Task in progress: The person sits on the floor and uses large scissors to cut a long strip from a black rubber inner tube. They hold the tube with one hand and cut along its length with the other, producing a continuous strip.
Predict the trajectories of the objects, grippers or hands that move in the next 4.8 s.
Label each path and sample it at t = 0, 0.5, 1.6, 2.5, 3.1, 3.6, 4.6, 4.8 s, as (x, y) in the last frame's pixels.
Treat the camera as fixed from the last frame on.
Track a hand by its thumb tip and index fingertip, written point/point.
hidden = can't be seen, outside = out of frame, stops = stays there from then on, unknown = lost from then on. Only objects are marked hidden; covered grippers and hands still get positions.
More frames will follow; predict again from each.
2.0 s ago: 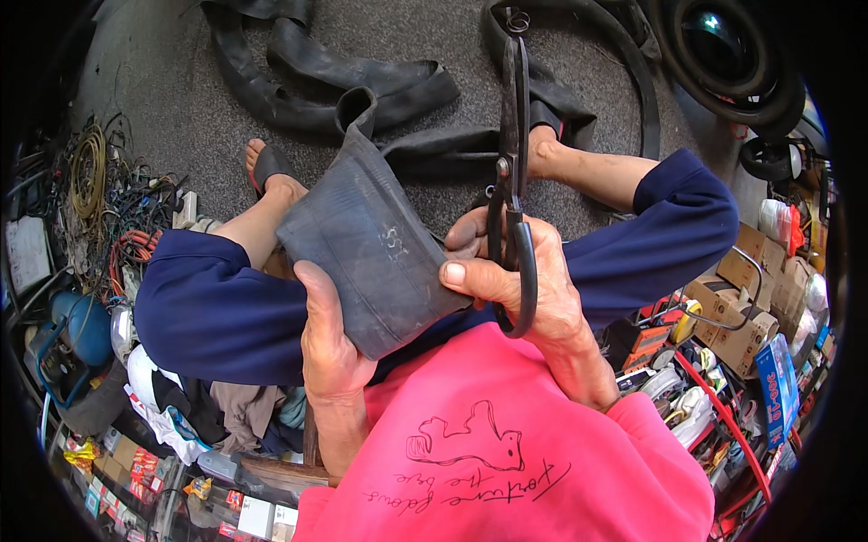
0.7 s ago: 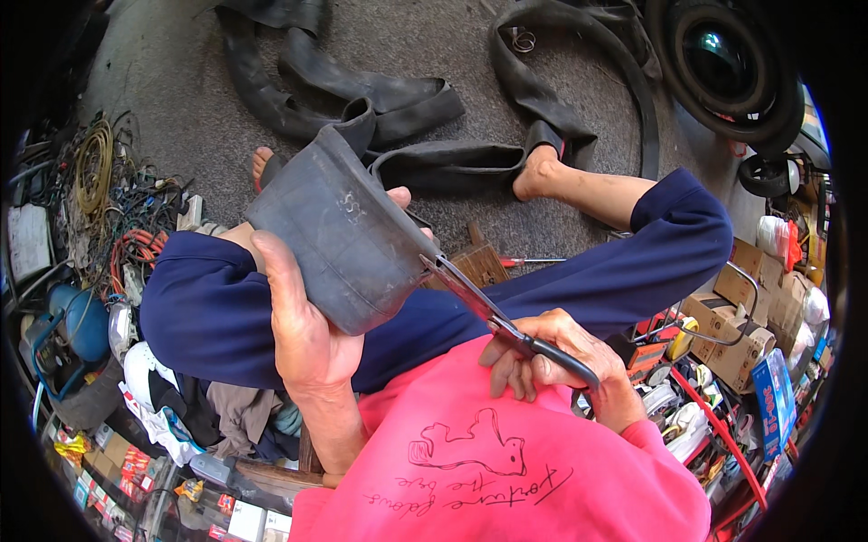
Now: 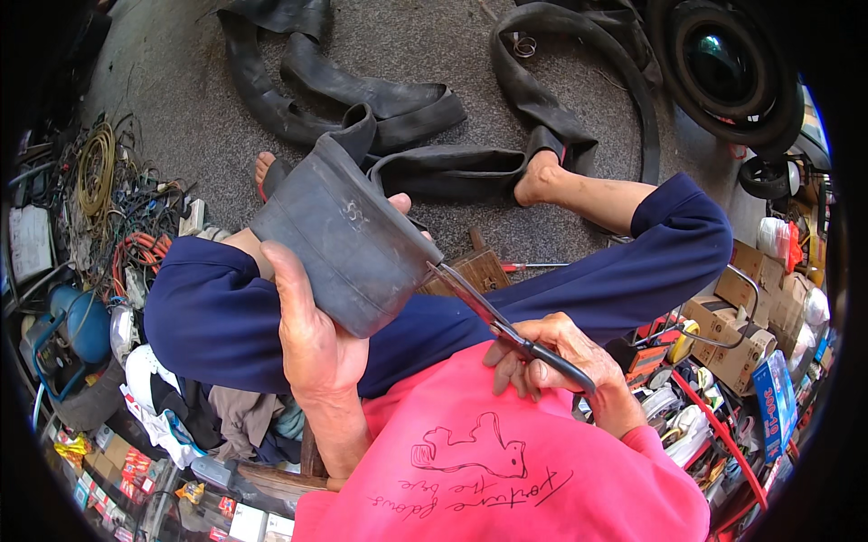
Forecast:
large black-handled scissors: (499, 325) (500, 325) (488, 326) (489, 309) (507, 282) (513, 296) (508, 272) (514, 279)
black rubber inner tube with white marking: (345, 240) (351, 249) (354, 271) (349, 251) (357, 237) (367, 240) (372, 228) (376, 232)
left hand: (251, 248)/(336, 183) (259, 271)/(353, 198) (285, 266)/(345, 217) (283, 237)/(359, 200) (279, 200)/(373, 184) (286, 166)/(388, 171) (355, 199)/(405, 182) (358, 198)/(407, 185)
right hand: (522, 381)/(495, 363) (518, 372)/(487, 358) (481, 393)/(514, 317) (491, 366)/(519, 308) (540, 303)/(567, 244) (548, 337)/(573, 269) (538, 296)/(557, 223) (550, 319)/(568, 242)

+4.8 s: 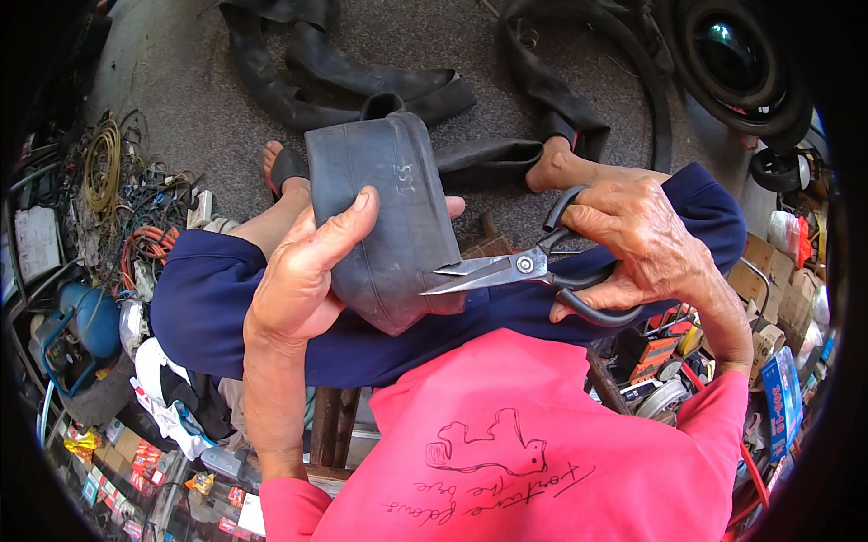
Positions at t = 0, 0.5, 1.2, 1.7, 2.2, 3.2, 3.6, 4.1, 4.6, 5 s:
large black-handled scissors: (526, 266) (527, 243) (517, 268) (514, 277) (512, 274) (498, 282) (507, 292) (638, 259) (595, 195) (683, 218)
black rubber inner tube with white marking: (384, 217) (376, 200) (389, 216) (392, 213) (389, 214) (366, 175) (381, 213) (412, 225) (456, 226) (494, 255)
left hand: (365, 182)/(416, 168) (347, 165)/(416, 160) (345, 163)/(425, 168) (348, 167)/(431, 172) (342, 165)/(431, 174) (297, 157)/(399, 122) (277, 171)/(395, 142) (322, 192)/(403, 143) (419, 203)/(458, 162) (317, 158)/(383, 114)
right hand: (564, 307)/(581, 228) (559, 290)/(585, 217) (556, 320)/(586, 245) (554, 345)/(590, 265) (548, 334)/(589, 261) (481, 341)/(524, 305) (505, 358)/(539, 313) (616, 309)/(606, 276) (524, 218)/(543, 218) (616, 271)/(625, 246)

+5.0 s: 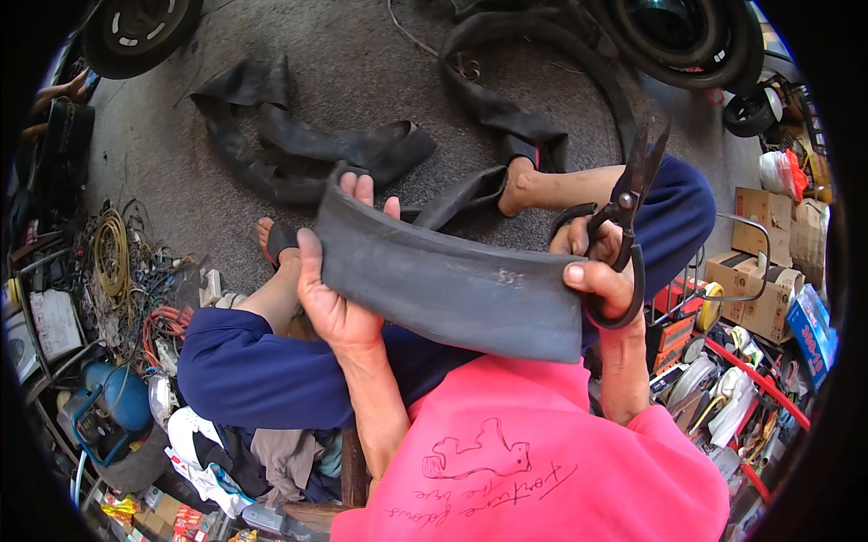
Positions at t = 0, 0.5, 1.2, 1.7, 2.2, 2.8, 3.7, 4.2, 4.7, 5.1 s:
large black-handled scissors: (625, 203) (610, 196) (613, 207) (592, 207) (552, 221) (548, 226) (565, 242) (535, 238) (506, 251) (466, 288)
black rubber inner tube with white marking: (448, 287) (390, 306) (408, 324) (418, 328) (412, 285) (381, 298) (386, 296) (376, 295) (378, 314) (349, 328)
left hand: (290, 235)/(338, 186) (312, 314)/(277, 205) (233, 281)/(285, 210) (237, 263)/(295, 217) (372, 298)/(368, 214) (350, 328)/(329, 219) (394, 294)/(368, 233) (392, 265)/(364, 246) (317, 286)/(294, 262) (279, 291)/(283, 328)
right hand: (567, 275)/(575, 249) (568, 257)/(572, 238) (552, 293)/(573, 262) (550, 294)/(547, 266) (495, 307)/(498, 274) (480, 308)/(487, 276) (473, 293)/(504, 277) (455, 300)/(485, 279) (438, 324)/(469, 287) (416, 361)/(433, 302)

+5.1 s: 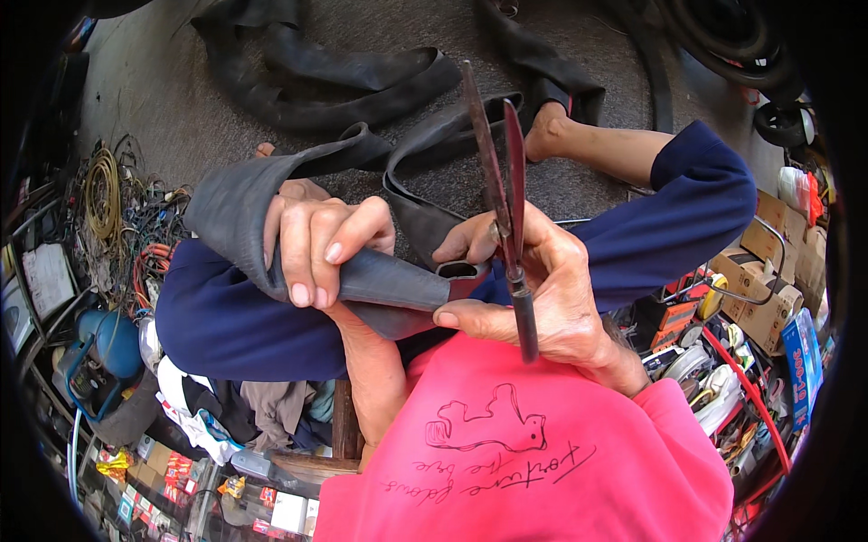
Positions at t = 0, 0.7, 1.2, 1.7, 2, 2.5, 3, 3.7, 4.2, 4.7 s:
large black-handled scissors: (509, 237) (546, 138) (450, 174) (494, 115) (544, 109) (562, 146) (458, 185) (550, 202) (504, 264) (504, 255)
black rubber inner tube with white marking: (359, 278) (316, 280) (251, 272) (292, 221) (318, 209) (301, 223) (294, 236) (317, 215) (310, 210) (316, 205)
left hand: (271, 229)/(276, 276) (242, 310)/(224, 190) (152, 352)/(146, 219) (144, 358)/(123, 261) (145, 321)/(140, 226) (234, 250)/(260, 145) (286, 270)/(274, 155) (257, 203)/(298, 155) (233, 215)/(282, 172) (245, 214)/(289, 170)
right hand: (441, 323)/(465, 250) (481, 214)/(486, 206) (427, 152)/(423, 174) (447, 108)/(440, 103) (502, 104)/(507, 106) (509, 151)/(518, 159) (396, 244)/(426, 217) (511, 275)/(540, 225) (525, 315)/(561, 263) (525, 311)/(562, 248)

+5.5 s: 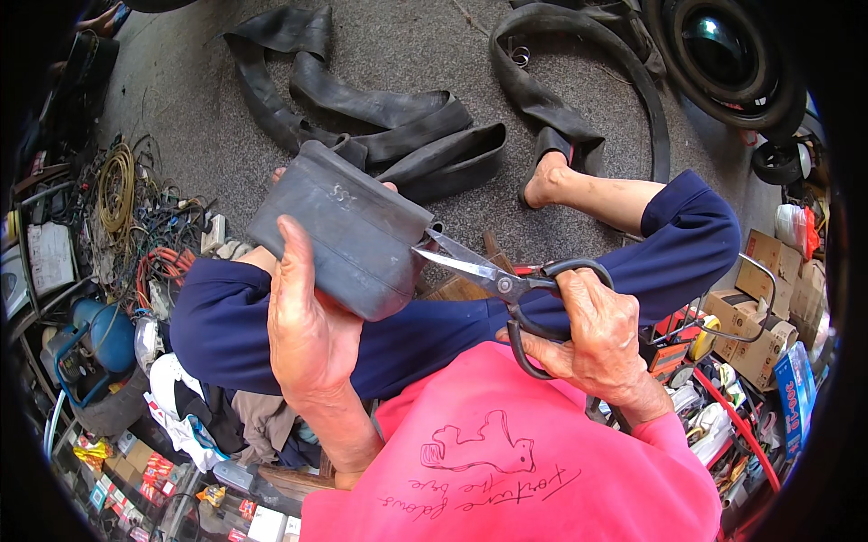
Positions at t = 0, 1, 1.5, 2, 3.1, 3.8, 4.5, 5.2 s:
large black-handled scissors: (506, 286) (500, 283) (510, 293) (505, 293) (487, 286) (506, 307) (502, 316) (501, 321)
black rubber inner tube with white marking: (346, 230) (341, 224) (357, 224) (353, 231) (350, 225) (380, 233) (373, 236) (366, 236)
left hand: (273, 219)/(329, 175) (351, 282)/(346, 219) (376, 282)/(364, 214) (370, 292)/(356, 220) (388, 285)/(367, 231) (401, 281)/(378, 215) (421, 287)/(393, 224) (417, 294)/(374, 227)
right hand: (516, 334)/(554, 278) (514, 336)/(547, 272) (524, 336)/(508, 327) (524, 326)/(503, 335) (492, 345)/(528, 279) (503, 362)/(548, 298) (493, 381)/(536, 317) (493, 383)/(535, 328)

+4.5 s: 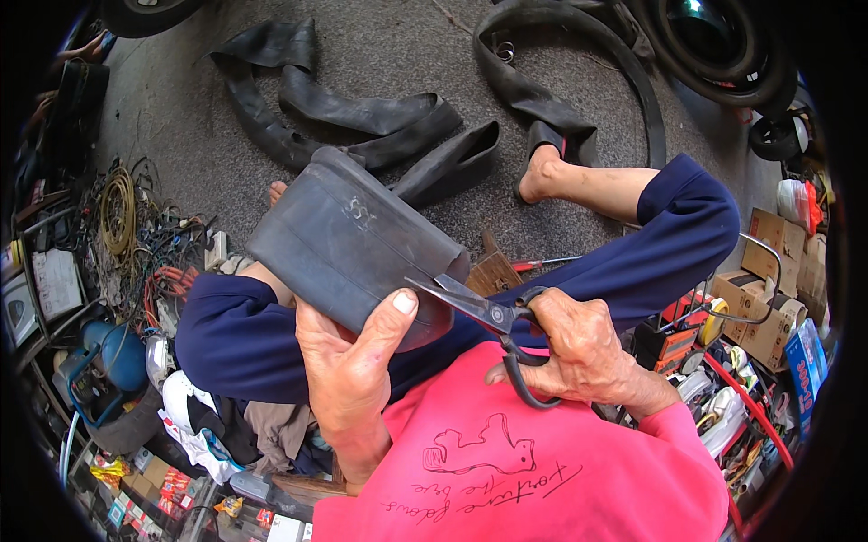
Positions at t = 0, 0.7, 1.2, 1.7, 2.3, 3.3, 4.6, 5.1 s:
large black-handled scissors: (496, 316) (495, 320) (493, 323) (491, 322) (483, 320) (513, 326) (501, 342) (502, 346)
black rubber inner tube with white marking: (357, 247) (350, 247) (355, 251) (360, 254) (367, 256) (389, 279) (375, 295) (378, 300)
left hand: (407, 293)/(376, 233) (403, 300)/(358, 237) (409, 307)/(357, 248) (415, 309)/(367, 250) (430, 315)/(371, 254) (386, 299)/(367, 240) (392, 332)/(364, 262) (400, 342)/(370, 269)
right hand: (491, 380)/(531, 314) (490, 383)/(530, 326) (492, 384)/(530, 329) (486, 390)/(531, 332) (476, 388)/(515, 327) (513, 383)/(550, 334) (501, 410)/(532, 345) (505, 419)/(534, 356)

